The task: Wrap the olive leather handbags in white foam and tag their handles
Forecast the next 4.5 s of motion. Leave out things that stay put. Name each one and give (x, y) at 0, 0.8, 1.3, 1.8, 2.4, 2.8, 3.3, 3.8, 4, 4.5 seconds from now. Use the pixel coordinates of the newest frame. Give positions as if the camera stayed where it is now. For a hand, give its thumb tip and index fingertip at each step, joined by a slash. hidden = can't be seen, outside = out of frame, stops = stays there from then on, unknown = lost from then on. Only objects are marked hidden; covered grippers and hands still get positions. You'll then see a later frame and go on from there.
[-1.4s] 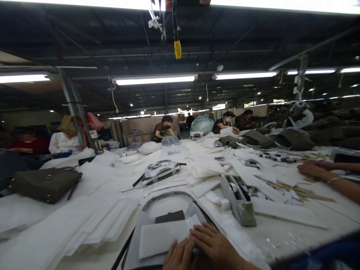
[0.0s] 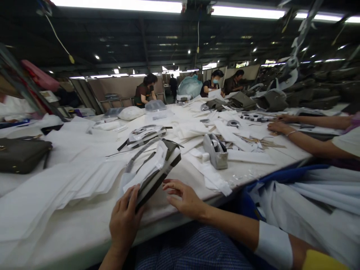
olive handbag wrapped in white foam: (151, 171) (149, 171) (150, 172) (148, 170) (141, 166) (162, 180) (161, 190) (154, 194) stops
translucent plastic strip: (204, 174) (200, 166) (198, 184) (172, 214) (158, 217) (194, 189) (154, 172) (145, 180) (143, 179) (129, 192)
left hand: (142, 201)/(139, 186) (141, 201)/(137, 188) (139, 201)/(137, 189) (139, 201)/(135, 188) (134, 190)/(129, 176) (152, 204)/(157, 192) (154, 215)/(162, 203) (153, 217)/(161, 205) (154, 217)/(162, 205) (154, 217)/(162, 202)
right hand: (169, 197)/(166, 192) (198, 162)/(198, 164) (192, 166)/(192, 169) (173, 194)/(173, 182) (155, 198)/(151, 189) (196, 182)/(194, 183) (154, 170)/(154, 168) (143, 168)/(146, 169) (141, 161)/(143, 162) (139, 183)/(136, 186)

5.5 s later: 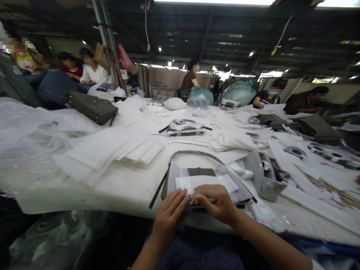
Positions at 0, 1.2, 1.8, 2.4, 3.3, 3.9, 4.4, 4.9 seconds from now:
translucent plastic strip: (188, 191) (183, 192) (183, 192) (184, 194) (190, 207) (183, 184) (183, 182) (184, 186)
left hand: (187, 211)/(190, 196) (185, 204)/(190, 190) (185, 205)/(191, 190) (184, 204)/(190, 189) (183, 203)/(190, 191) (181, 202)/(185, 195) (182, 203)/(188, 191) (181, 201)/(188, 189)
right hand: (194, 194)/(190, 200) (189, 228)/(181, 223) (187, 225)/(183, 225) (188, 223)/(181, 221) (197, 212)/(189, 213) (182, 181)/(184, 183) (183, 180)/(185, 181) (270, 168)/(269, 166)

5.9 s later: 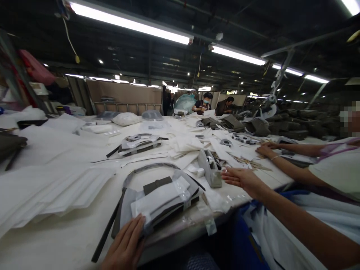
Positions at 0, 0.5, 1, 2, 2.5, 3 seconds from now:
piece of clear tape: (223, 173) (230, 196) (185, 207) (144, 221) (147, 221) (145, 223)
right hand: (224, 168)/(223, 171) (227, 187)/(226, 187) (189, 211)/(188, 211) (143, 218)/(144, 211) (138, 210)/(142, 198) (138, 216)/(130, 189)

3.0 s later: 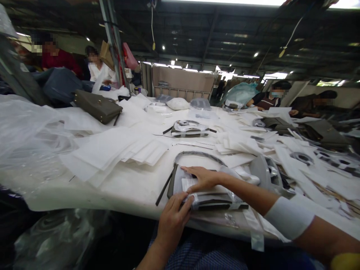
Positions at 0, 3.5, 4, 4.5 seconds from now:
olive handbag wrapped in white foam: (205, 191) hidden hidden (210, 174)
coiled olive strap in plastic: (301, 157) (307, 159) (345, 155) (287, 166)
right hand: (188, 190)/(182, 166) (301, 162)/(305, 162) (347, 158)/(345, 159) (311, 161)/(286, 165)

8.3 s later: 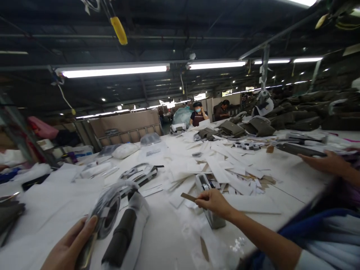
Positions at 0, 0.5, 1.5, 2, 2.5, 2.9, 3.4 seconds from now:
olive handbag wrapped in white foam: (123, 236) (109, 255) outside (106, 263) (114, 247) outside (117, 250)
coiled olive strap in plastic: (108, 212) (109, 208) (107, 220) (114, 213) (120, 207) (116, 216) (126, 208)
brown cardboard strip: (190, 197) (184, 202) (127, 222) (123, 220) (114, 227) (115, 228) (113, 221)
left hand: (98, 215)/(99, 215) (101, 215)/(104, 215) (99, 219)/(110, 216) unknown
right hand: (196, 200)/(197, 204) (187, 203)/(189, 201) (132, 229)/(129, 234) (123, 224)/(128, 219) (113, 236)/(114, 225) (115, 232)/(115, 228) (106, 225)/(112, 221)

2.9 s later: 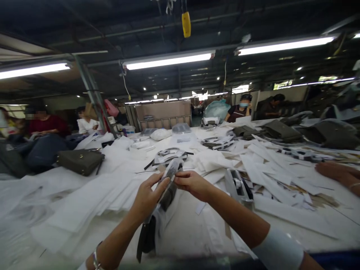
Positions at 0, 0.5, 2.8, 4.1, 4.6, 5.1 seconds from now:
olive handbag wrapped in white foam: (157, 214) (170, 194) hidden hidden hidden (181, 195)
coiled olive strap in plastic: (172, 173) (175, 171) hidden hidden hidden (173, 180)
brown cardboard strip: (173, 178) (169, 175) (176, 182) (169, 189) (168, 190) (166, 188)
right hand: (175, 180)/(171, 180) (170, 174)/(168, 175) (176, 182)/(179, 184) (171, 187)/(174, 192) (171, 190)/(171, 190) (171, 191)/(166, 189)

